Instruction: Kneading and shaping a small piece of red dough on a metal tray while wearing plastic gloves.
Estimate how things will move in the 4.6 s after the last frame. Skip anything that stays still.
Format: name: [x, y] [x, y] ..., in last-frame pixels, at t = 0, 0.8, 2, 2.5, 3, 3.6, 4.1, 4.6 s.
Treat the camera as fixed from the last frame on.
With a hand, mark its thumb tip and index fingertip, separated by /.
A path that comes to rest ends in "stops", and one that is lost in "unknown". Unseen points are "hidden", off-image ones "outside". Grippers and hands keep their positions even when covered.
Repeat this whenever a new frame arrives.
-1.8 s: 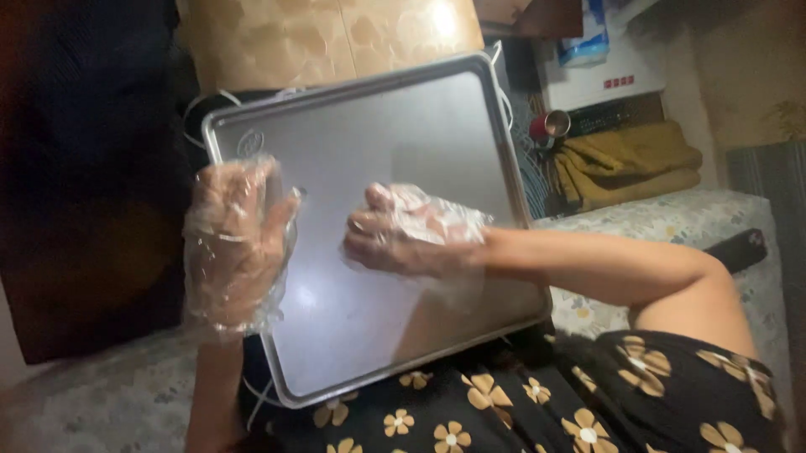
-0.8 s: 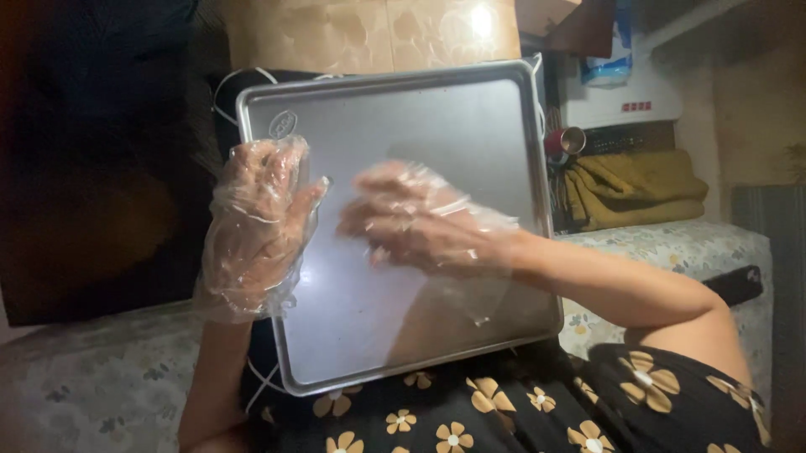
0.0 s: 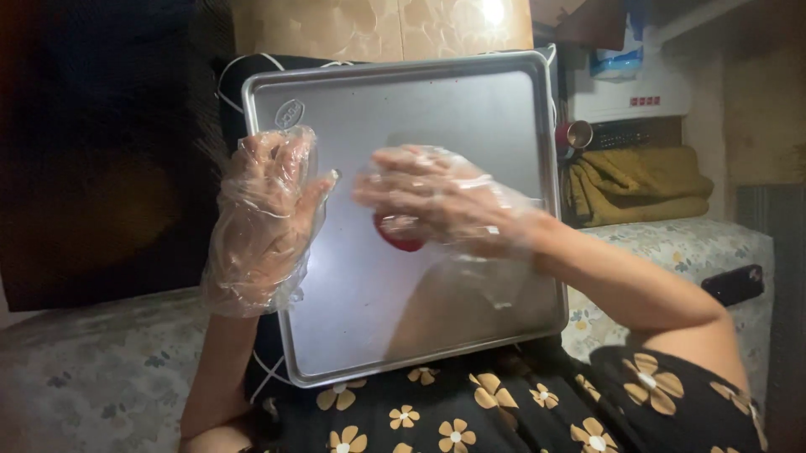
small piece of red dough: [399, 230] [407, 232] hidden [421, 225] [378, 231] [411, 223] [443, 216] [456, 199]
left hand: [330, 182]/[308, 137] [329, 182]/[307, 138] [328, 179]/[312, 140] [329, 177]/[312, 135] [325, 182]/[310, 133] [333, 183]/[311, 137] [433, 262]/[443, 245] [476, 238]/[449, 223]
right hand: [395, 238]/[355, 197] [402, 223]/[363, 201] [406, 263]/[381, 254] [445, 238]/[415, 179] [382, 254]/[344, 208] [366, 266]/[371, 236] [485, 185]/[468, 143] [481, 179]/[467, 145]

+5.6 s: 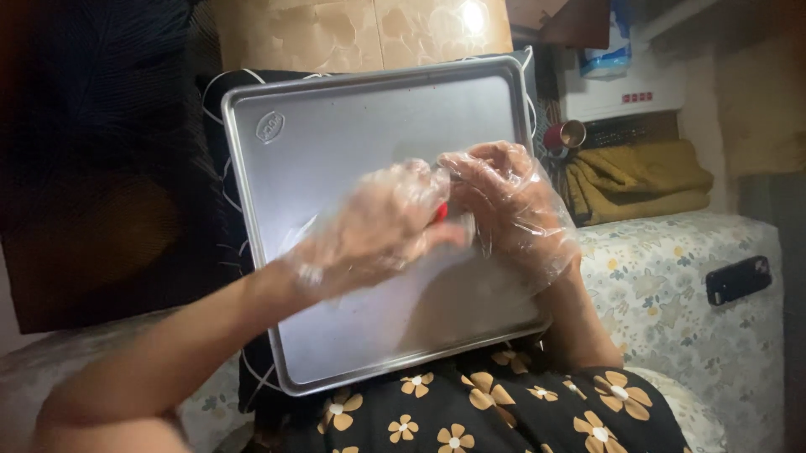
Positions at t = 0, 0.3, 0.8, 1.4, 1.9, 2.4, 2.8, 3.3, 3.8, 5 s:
small piece of red dough: [437, 211] [425, 219] [417, 213] [433, 221] [409, 227] [392, 222] [398, 217] hidden hidden hidden
left hand: [455, 240]/[456, 176] [416, 312]/[443, 303] [443, 235]/[408, 216] [438, 250]/[428, 209] [396, 207]/[400, 186] [367, 227]/[369, 186] [364, 223]/[351, 211] [329, 237]/[328, 250] [352, 245]/[341, 200] [335, 228]/[341, 182]
right hand: [453, 159]/[466, 157] [448, 198]/[445, 162] [456, 201]/[455, 165] [453, 204]/[447, 169] [438, 215]/[433, 205] [390, 208]/[378, 203] [392, 199]/[395, 190] [353, 239]/[355, 221] [372, 278]/[374, 233] [360, 236]/[367, 218]

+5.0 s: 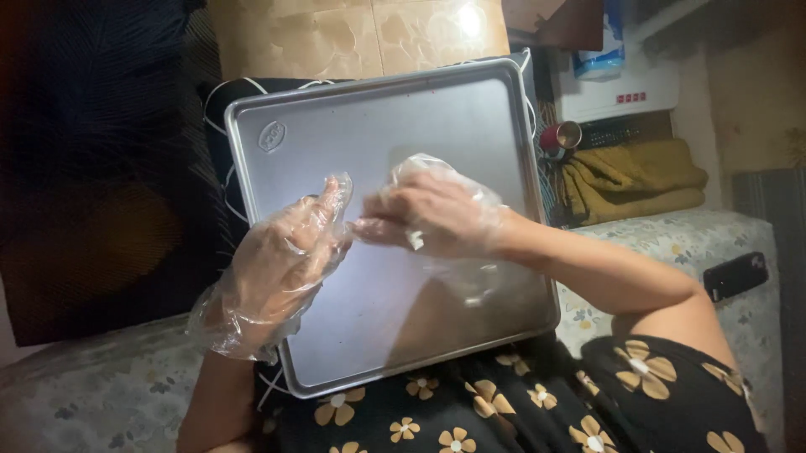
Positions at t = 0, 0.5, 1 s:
right hand: [362, 236]/[369, 218] [379, 250]/[364, 230] [428, 273]/[394, 254]

